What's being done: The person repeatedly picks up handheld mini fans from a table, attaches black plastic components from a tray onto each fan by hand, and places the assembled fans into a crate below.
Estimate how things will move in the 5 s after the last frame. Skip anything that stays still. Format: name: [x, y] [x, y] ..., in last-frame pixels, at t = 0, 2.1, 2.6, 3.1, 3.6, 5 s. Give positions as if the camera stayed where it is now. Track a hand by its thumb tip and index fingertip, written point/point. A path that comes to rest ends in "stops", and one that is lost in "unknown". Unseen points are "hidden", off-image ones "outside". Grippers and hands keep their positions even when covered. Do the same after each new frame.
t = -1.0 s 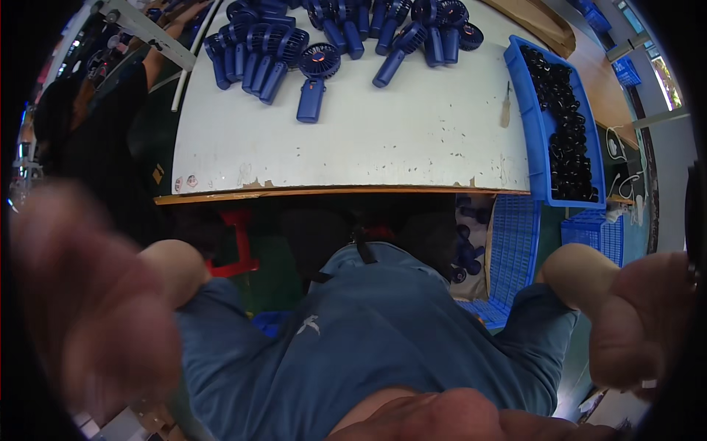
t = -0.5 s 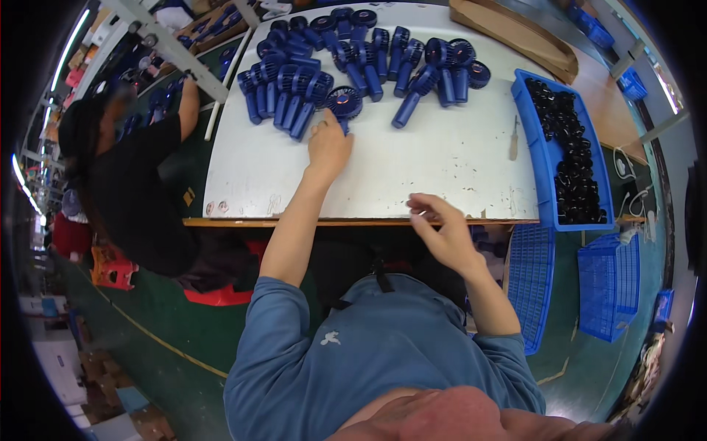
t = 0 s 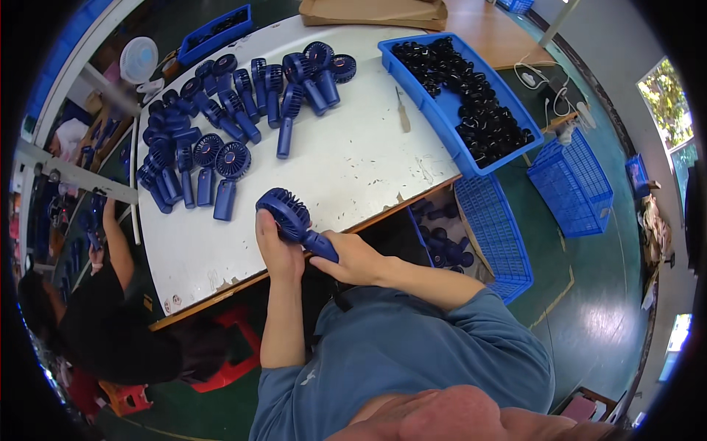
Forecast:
blue handheld mini fan: [296, 224] [315, 233] [321, 236] [352, 196] [372, 193] [363, 199]
small black plastic component: hidden [337, 226] [322, 232] hidden hidden hidden
left hand: [263, 210]/[282, 196] [341, 255]/[343, 238] [304, 229]/[348, 231] [359, 232]/[320, 204] [365, 247]/[338, 207] [353, 248]/[337, 215]
right hand: [316, 261]/[320, 244] [347, 228]/[331, 219] [330, 239]/[311, 221] [353, 243]/[349, 216] [364, 206]/[350, 205] [355, 211]/[343, 208]

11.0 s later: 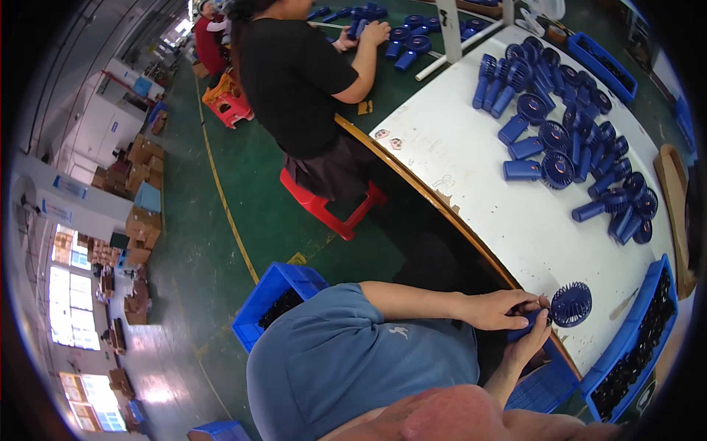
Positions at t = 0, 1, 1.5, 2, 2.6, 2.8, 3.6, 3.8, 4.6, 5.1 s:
blue handheld mini fan: [555, 312] [554, 313] [554, 314] [557, 315] [559, 313] [560, 311] [557, 328] [560, 335] [498, 376] hidden
left hand: [523, 324]/[546, 298] [518, 320]/[534, 296] [518, 317]/[530, 298] [518, 314]/[529, 302] [518, 313]/[523, 306] [521, 322]/[528, 313] [522, 337]/[528, 330] [518, 343]/[524, 338] [511, 309]/[519, 302] [517, 218]/[520, 202]
right hand: [545, 311]/[543, 297] [543, 310]/[542, 298] [543, 311]/[542, 299] [546, 312]/[546, 299] [547, 311]/[548, 297] [546, 308]/[550, 295] [551, 336]/[549, 305] [552, 344]/[551, 314] [490, 378]/[485, 382] [486, 371]/[483, 374]

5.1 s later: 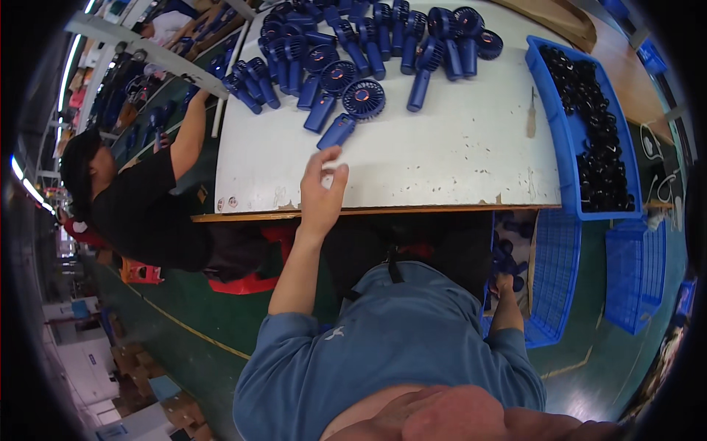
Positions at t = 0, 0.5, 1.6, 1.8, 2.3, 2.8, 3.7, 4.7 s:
blue handheld mini fan: [352, 112] [359, 111] [443, 189] [399, 187] [380, 190] [385, 176] [407, 188] [407, 194]
small black plastic component: hidden hidden hidden hidden hidden [474, 168] [412, 188] [411, 197]
left hand: [348, 166]/[342, 151] [366, 127]/[344, 105] [447, 210]/[467, 206] [419, 230]/[432, 209] [406, 227]/[407, 211] [423, 197]/[425, 182] [400, 177]/[444, 191] [390, 175]/[443, 194]
right hand: [495, 269]/[494, 273] [501, 238]/[499, 236] [440, 226]/[446, 202] [492, 200]/[496, 186] [587, 146]/[588, 143] [483, 179]/[480, 153] [419, 198]/[410, 175] [417, 217]/[413, 187]

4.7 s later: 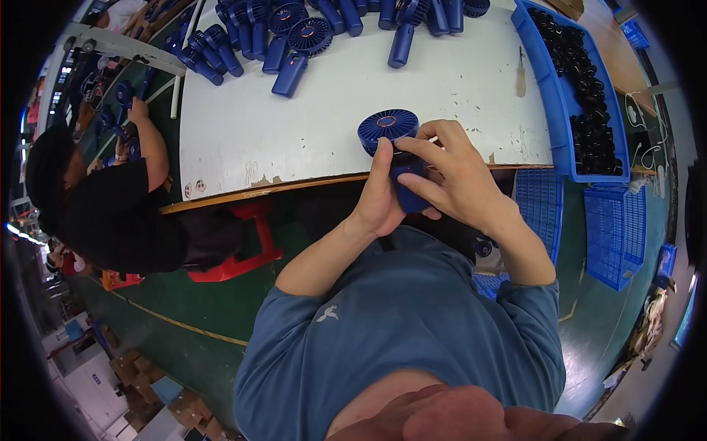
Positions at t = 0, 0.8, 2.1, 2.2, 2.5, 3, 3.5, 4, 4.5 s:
blue handheld mini fan: [398, 154] [491, 151] hidden hidden hidden hidden hidden hidden hidden
blue handheld mini fan: [302, 53] [302, 53] [302, 53] [302, 53] [302, 53] [302, 53] [300, 51] [334, 81] [392, 150]
left hand: [377, 134]/[436, 153] [458, 185]/[456, 157] [330, 137]/[325, 120] [329, 138]/[324, 121] [328, 142]/[324, 126] [327, 143]/[323, 128] [302, 83]/[283, 67] [344, 104]/[318, 80] [377, 119]/[393, 115]
right hand: [411, 179]/[405, 145] [484, 161]/[465, 135] [499, 217]/[503, 206] [499, 220]/[504, 205] [488, 235]/[491, 232] [492, 212]/[492, 212] [483, 212]/[481, 214] [426, 190]/[424, 170] [392, 203]/[396, 174]

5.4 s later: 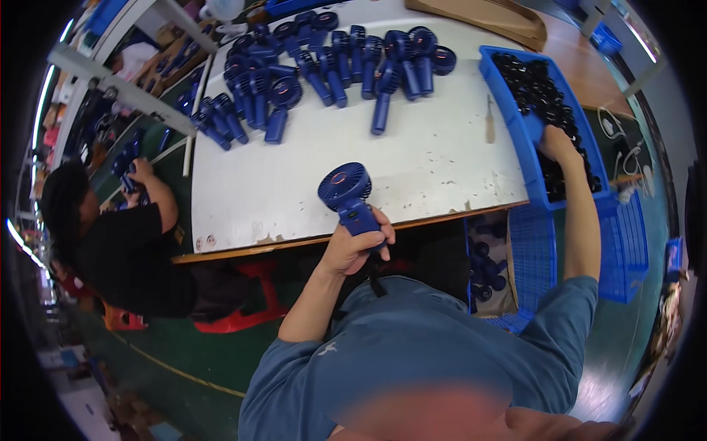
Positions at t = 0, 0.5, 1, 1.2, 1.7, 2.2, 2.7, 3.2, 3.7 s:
blue handheld mini fan: [352, 204] [339, 204] [361, 203] [353, 211] [347, 202] [372, 221] [369, 214] [450, 204] [515, 245]
small black plastic component: hidden [548, 126] [419, 202] [399, 223] [388, 212] [370, 218] [409, 216] [443, 214] hidden
left hand: [381, 237]/[382, 221] [380, 232]/[380, 216] [407, 222]/[399, 206] [394, 225]/[389, 210] [389, 218]/[388, 211] [375, 228]/[401, 226] [377, 219]/[396, 206] [411, 239]/[408, 217] [310, 150]/[294, 136]
right hand: [544, 140]/[547, 140] [552, 126]/[551, 122] [435, 199]/[429, 188] [409, 229]/[407, 220] [393, 226]/[394, 215] [386, 227]/[376, 206] [381, 245]/[381, 203] [436, 218]/[419, 198] [506, 246]/[502, 233]

